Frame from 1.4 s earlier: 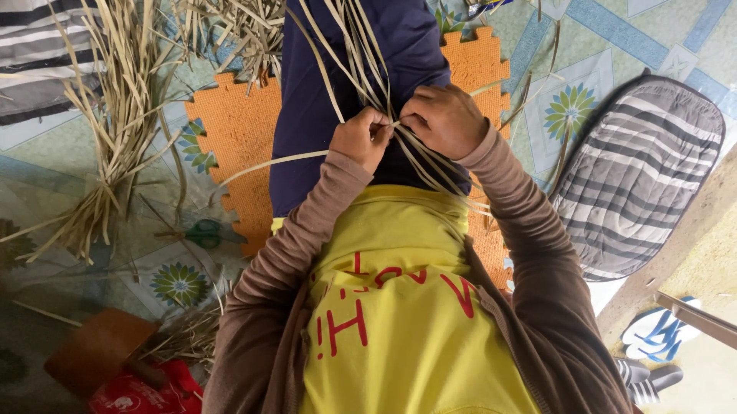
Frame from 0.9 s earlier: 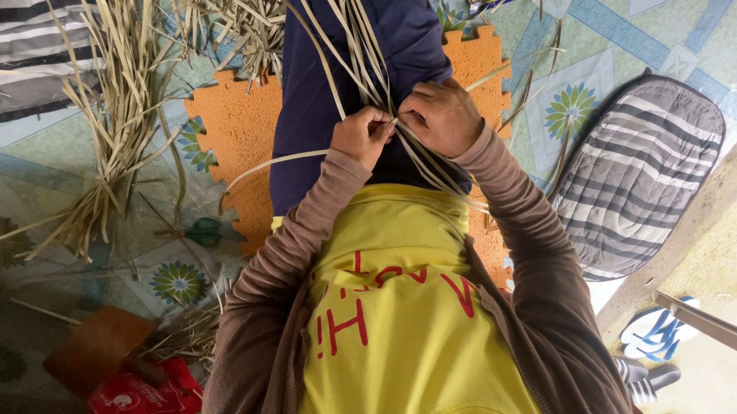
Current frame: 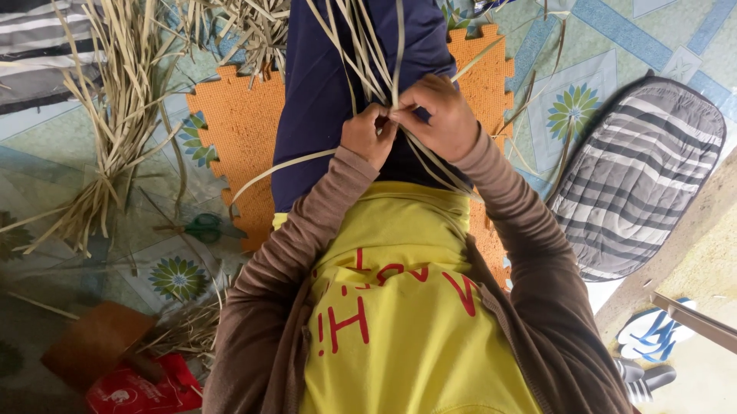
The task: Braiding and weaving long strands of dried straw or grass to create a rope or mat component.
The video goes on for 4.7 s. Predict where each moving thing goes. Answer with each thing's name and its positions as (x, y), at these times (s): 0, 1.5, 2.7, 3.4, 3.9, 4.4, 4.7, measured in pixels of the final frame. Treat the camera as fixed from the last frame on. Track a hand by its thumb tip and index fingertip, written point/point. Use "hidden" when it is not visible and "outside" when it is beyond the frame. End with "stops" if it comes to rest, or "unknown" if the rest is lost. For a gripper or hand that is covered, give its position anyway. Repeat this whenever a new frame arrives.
bundle of straw strands being braided: (389, 110) (402, 116) (405, 118) (398, 117) (404, 121) stops
right hand: (391, 113)/(402, 113) (407, 138)/(413, 131) (412, 127)/(417, 131) (456, 217)/(455, 206) (429, 175)/(428, 169) (400, 144)/(394, 141) (394, 140)/(391, 141)

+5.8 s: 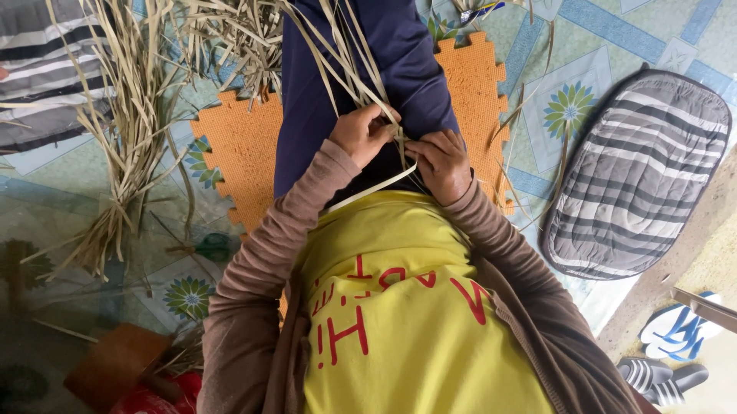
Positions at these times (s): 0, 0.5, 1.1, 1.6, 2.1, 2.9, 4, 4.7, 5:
bundle of straw strands being braided: (398, 130) (400, 132) (400, 132) (402, 130) (403, 128) (373, 106) (395, 120) (407, 131) (402, 133)
left hand: (395, 132)/(394, 124) (403, 137)/(397, 131) (398, 136)/(399, 128) (398, 128)/(393, 128) (396, 128)/(398, 126) (388, 126)/(382, 136) (392, 124)/(400, 120) (342, 46)/(307, 17) (397, 128)/(398, 125)
right hand: (408, 147)/(406, 143) (439, 164)/(439, 161) (457, 144)/(465, 125) (399, 148)/(405, 141) (411, 141)/(406, 140) (374, 114)/(356, 96) (402, 131)/(406, 148) (416, 138)/(401, 143) (406, 140)/(399, 162)

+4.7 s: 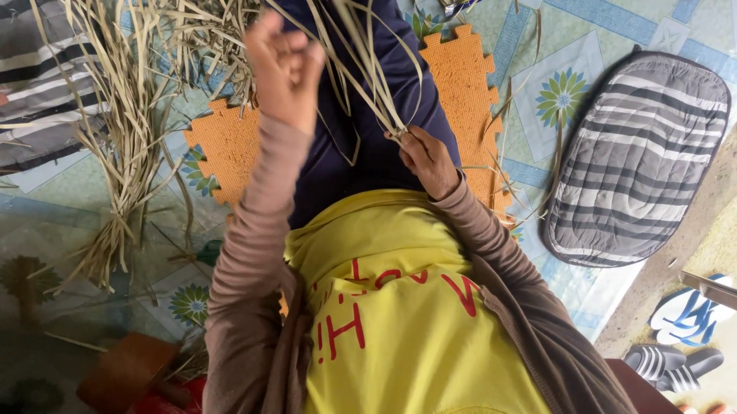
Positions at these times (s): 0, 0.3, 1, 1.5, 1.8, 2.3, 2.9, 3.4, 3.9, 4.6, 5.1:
bundle of straw strands being braided: (395, 132) (392, 134) (389, 136) (383, 151) (380, 156) (369, 156) (384, 149) (401, 135) (398, 138) (397, 159) (396, 137)
left hand: (322, 53)/(284, 27) (384, 130)/(386, 127) (381, 132)/(382, 135) (398, 163)/(397, 134) (401, 158)/(398, 147) (308, 92)/(335, 117) (339, 87)/(367, 93) (393, 145)/(393, 135) (387, 143)/(389, 139) (388, 147)/(397, 143) (326, 34)/(336, 39)
right hand: (406, 138)/(391, 144) (395, 141)/(390, 163) (393, 149)/(385, 147) (395, 154)/(383, 152) (398, 160)/(384, 144) (390, 161)/(373, 164) (393, 156)/(387, 164) (400, 146)/(388, 150) (395, 153)/(389, 161) (403, 163)/(388, 167) (400, 149)/(399, 157)

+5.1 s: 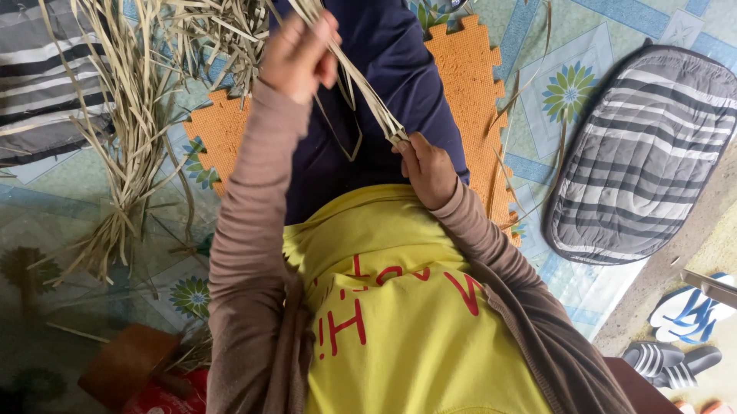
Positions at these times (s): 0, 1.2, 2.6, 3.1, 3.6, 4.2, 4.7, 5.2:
bundle of straw strands being braided: (397, 136) (376, 124) (423, 124) (423, 124) (442, 104) (374, 151) (376, 132) (378, 134)
single long straw strand: (340, 144) (340, 144) (357, 194) (315, 211) (134, 96) (343, 42) (366, 128) (377, 137)
left hand: (327, 26)/(338, 31) (386, 125)/(388, 107) (356, 186)/(353, 186) (65, 161)/(76, 161) (161, 164)/(156, 144) (365, 38)/(359, 43) (364, 117)/(361, 116) (375, 132)/(371, 133)
right hand: (402, 146)/(401, 154) (453, 187)/(455, 176) (363, 192)/(364, 184) (559, 230)/(569, 234) (455, 125)/(455, 92) (386, 174)/(383, 156) (407, 134)/(398, 118) (387, 127)/(390, 128)

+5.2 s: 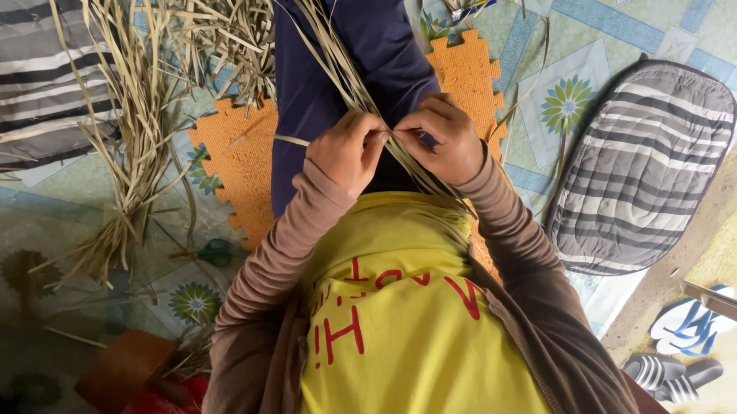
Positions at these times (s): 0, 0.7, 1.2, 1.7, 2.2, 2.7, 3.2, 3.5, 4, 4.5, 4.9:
right hand: (396, 128)/(399, 129) (400, 135)/(399, 131) (405, 130)/(404, 127) (406, 132)/(404, 129) (406, 128)/(406, 125) (401, 129)/(404, 130) (396, 161)/(401, 147) (397, 157)/(402, 146) (392, 136)/(399, 134) (393, 129)/(394, 121) (390, 117)/(392, 119)

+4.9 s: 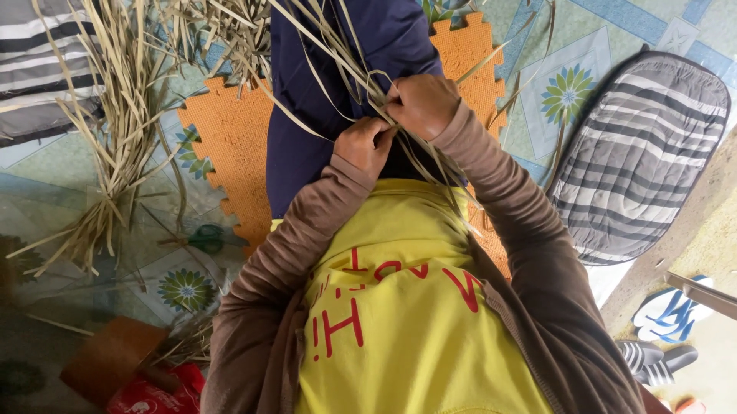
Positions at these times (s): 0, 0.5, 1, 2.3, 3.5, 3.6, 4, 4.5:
left hand: (392, 131)/(386, 132) (393, 128)/(387, 128) (391, 130)/(392, 128) (396, 127)/(400, 126) (403, 130)/(392, 124) (402, 130)/(392, 122) (402, 125)/(394, 123) (402, 127)/(397, 126)
right hand: (394, 104)/(395, 105) (395, 121)/(398, 114) (412, 131)/(405, 141) (408, 147)/(414, 139) (420, 116)/(423, 118) (419, 119)/(422, 117) (400, 124)/(416, 115) (404, 136)/(420, 134)

